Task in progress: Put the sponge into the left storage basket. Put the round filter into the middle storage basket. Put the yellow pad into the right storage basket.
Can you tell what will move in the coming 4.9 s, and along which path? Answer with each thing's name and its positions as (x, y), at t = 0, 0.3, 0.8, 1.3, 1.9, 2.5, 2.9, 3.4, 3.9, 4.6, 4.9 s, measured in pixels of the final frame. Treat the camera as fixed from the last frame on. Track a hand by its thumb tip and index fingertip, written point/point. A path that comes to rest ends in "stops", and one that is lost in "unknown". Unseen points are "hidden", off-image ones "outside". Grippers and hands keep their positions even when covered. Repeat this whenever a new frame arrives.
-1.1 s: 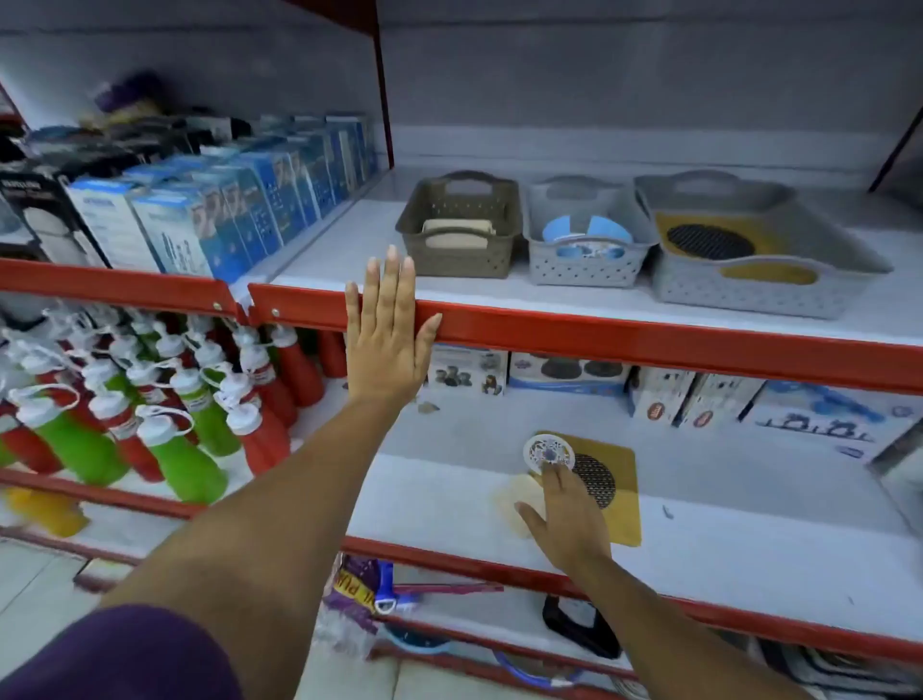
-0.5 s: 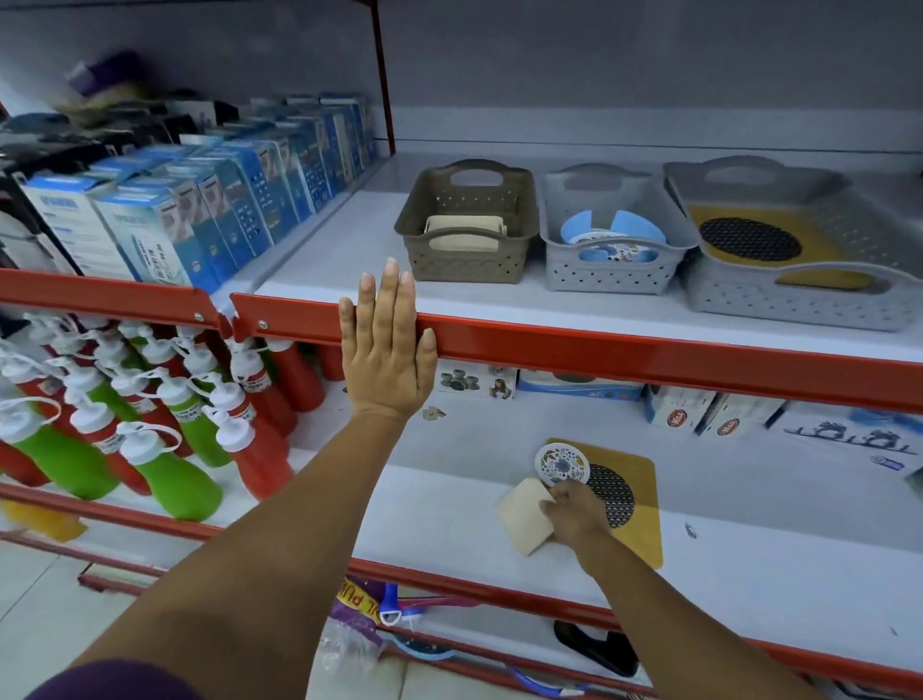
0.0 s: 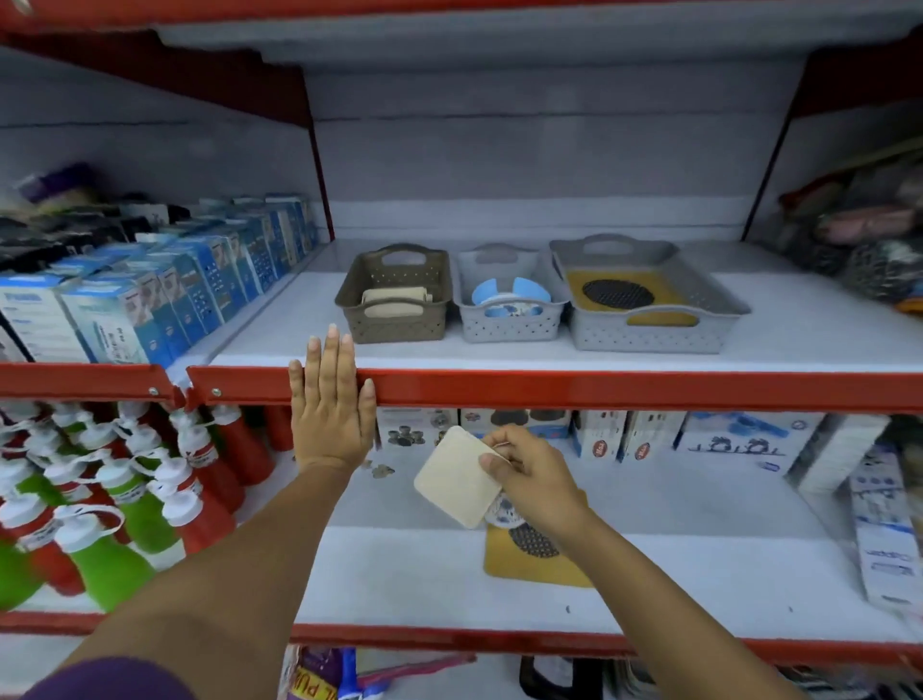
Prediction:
beige square sponge: (460, 476) (423, 303) (396, 297) stops
round white patterned filter: (505, 511) (505, 511) (505, 511) (505, 511) (501, 503) (502, 504) (494, 459) (515, 274) (515, 294) (511, 307) (511, 307)
left hand: (360, 379)/(333, 331) (359, 382)/(335, 331) (360, 383)/(338, 334) (361, 386)/(339, 338) (361, 385)/(339, 338) (361, 384)/(340, 338) (357, 377)/(332, 336) (360, 381)/(337, 333) (359, 381)/(344, 337) (468, 472)/(441, 427) (518, 558)/(483, 539)
right hand: (483, 447)/(478, 446) (454, 284)/(447, 278) (413, 278)/(418, 280) (398, 284)/(410, 253) (493, 507)/(518, 486) (502, 498)/(523, 492) (506, 441)/(497, 433) (529, 248)/(520, 241) (514, 281)/(511, 276) (542, 443)/(538, 395) (571, 561)/(586, 518)

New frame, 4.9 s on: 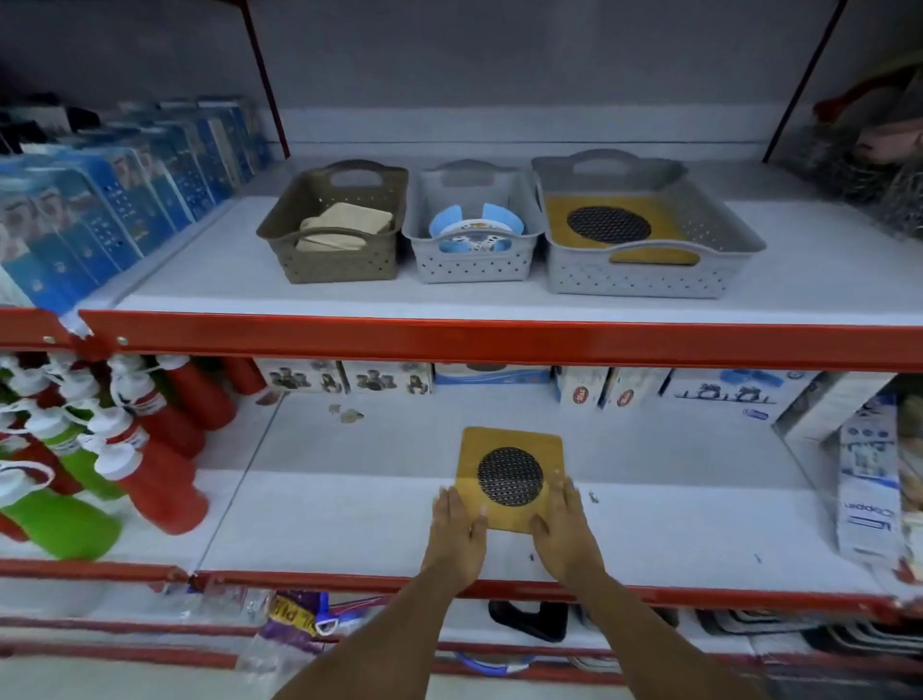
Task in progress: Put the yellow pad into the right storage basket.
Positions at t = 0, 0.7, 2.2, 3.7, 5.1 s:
beige square sponge: (346, 225) (346, 225) (346, 225) (346, 225) (263, 251)
round white patterned filter: (475, 232) (475, 232) (475, 232) (475, 232) (444, 274)
yellow pad with black mesh circle: (509, 476) (522, 497) (641, 194) (619, 217) (619, 217)
small brown basket: (337, 227) (337, 227) (337, 227) (337, 227) (290, 240)
small light gray basket: (473, 227) (473, 227) (473, 227) (467, 220) (429, 253)
left hand: (482, 507)/(448, 485) (464, 545)/(448, 518) (585, 225)/(574, 226) (432, 190)/(439, 200) (358, 247)/(348, 304)
right hand: (537, 510)/(557, 466) (582, 532)/(586, 502) (693, 206)/(681, 188) (453, 193)/(453, 215) (452, 233)/(456, 251)

